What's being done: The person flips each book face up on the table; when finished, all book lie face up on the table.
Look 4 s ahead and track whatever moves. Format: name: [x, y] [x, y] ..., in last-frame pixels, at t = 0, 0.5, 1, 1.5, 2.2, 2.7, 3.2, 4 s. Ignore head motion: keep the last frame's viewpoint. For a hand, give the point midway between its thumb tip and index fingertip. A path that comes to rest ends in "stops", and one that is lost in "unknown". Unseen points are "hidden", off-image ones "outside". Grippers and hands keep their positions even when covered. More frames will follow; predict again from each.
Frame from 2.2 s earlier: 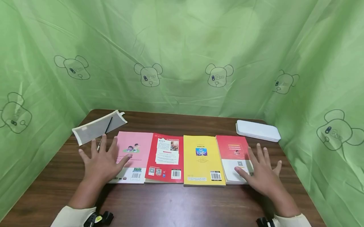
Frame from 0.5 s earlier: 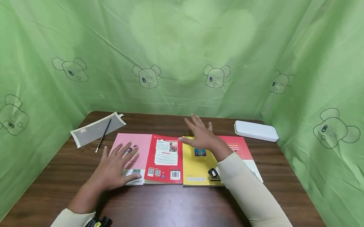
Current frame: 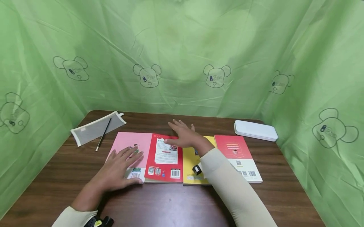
right hand: [166, 133] [155, 138] [150, 139] [148, 141] [149, 142] [148, 142] [147, 141] [142, 135]

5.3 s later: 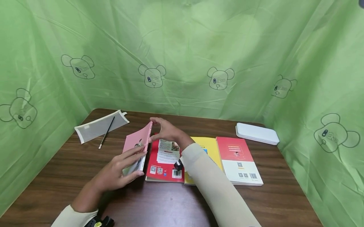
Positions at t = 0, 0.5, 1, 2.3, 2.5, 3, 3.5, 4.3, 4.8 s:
pink book: [135, 151] [139, 149] [145, 147] [141, 147] [139, 148] [135, 149] [130, 151] [126, 154] [126, 159]
left hand: [143, 165] [141, 160] [138, 154] [132, 159] [128, 159] [118, 158] [111, 161] [104, 165] [107, 173]
right hand: [147, 129] [146, 125] [145, 120] [140, 121] [139, 122] [135, 136] [139, 143] [141, 142] [141, 144]

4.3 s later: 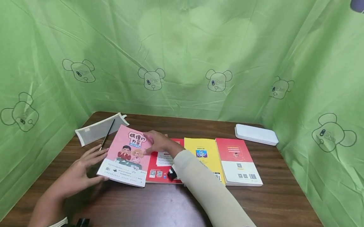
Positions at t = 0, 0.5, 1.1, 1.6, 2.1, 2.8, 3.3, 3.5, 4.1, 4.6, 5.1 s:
left hand: [105, 167] [107, 175] [107, 178] [108, 177] [123, 171] [152, 175] [161, 177] stops
right hand: [141, 143] [141, 146] [141, 147] [142, 146] [149, 141] [169, 143] [177, 145] stops

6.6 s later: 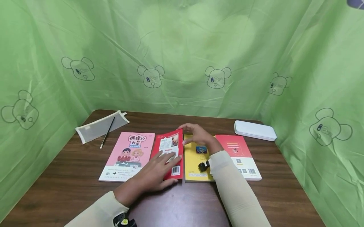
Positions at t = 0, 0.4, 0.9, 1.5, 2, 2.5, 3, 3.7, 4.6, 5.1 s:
red illustrated storybook: [168, 154] [172, 151] [177, 149] [180, 148] [180, 149] [179, 149] [176, 150] [169, 152] [169, 154] [168, 155]
left hand: [179, 170] [181, 166] [184, 161] [181, 157] [180, 159] [178, 160] [170, 159] [160, 162] [158, 165] [156, 167]
right hand: [178, 136] [179, 129] [179, 124] [177, 123] [176, 123] [175, 125] [168, 126] [161, 131] [161, 139] [160, 140]

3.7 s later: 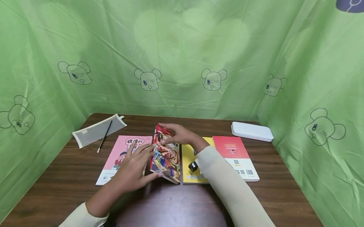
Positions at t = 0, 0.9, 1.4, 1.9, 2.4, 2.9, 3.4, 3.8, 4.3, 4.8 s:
left hand: [157, 164] [155, 168] [154, 169] [154, 169] [162, 172] [174, 173] [186, 175] [193, 177] [200, 180] [202, 177]
right hand: [159, 134] [158, 141] [158, 143] [160, 144] [166, 147] [172, 146] [179, 141] [191, 141] [201, 139] [206, 140]

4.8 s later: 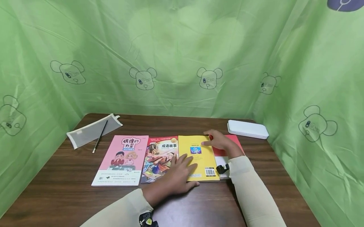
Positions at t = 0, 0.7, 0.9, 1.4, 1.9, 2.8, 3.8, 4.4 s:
yellow book: [197, 158] [197, 158] [197, 158] [197, 157] [197, 157] [198, 156] [202, 149] [203, 147]
left hand: [198, 175] [198, 175] [197, 175] [197, 176] [199, 174] [211, 171] [215, 164] [216, 159]
right hand: [202, 139] [202, 140] [202, 139] [202, 136] [201, 136] [204, 135] [209, 129] [206, 125]

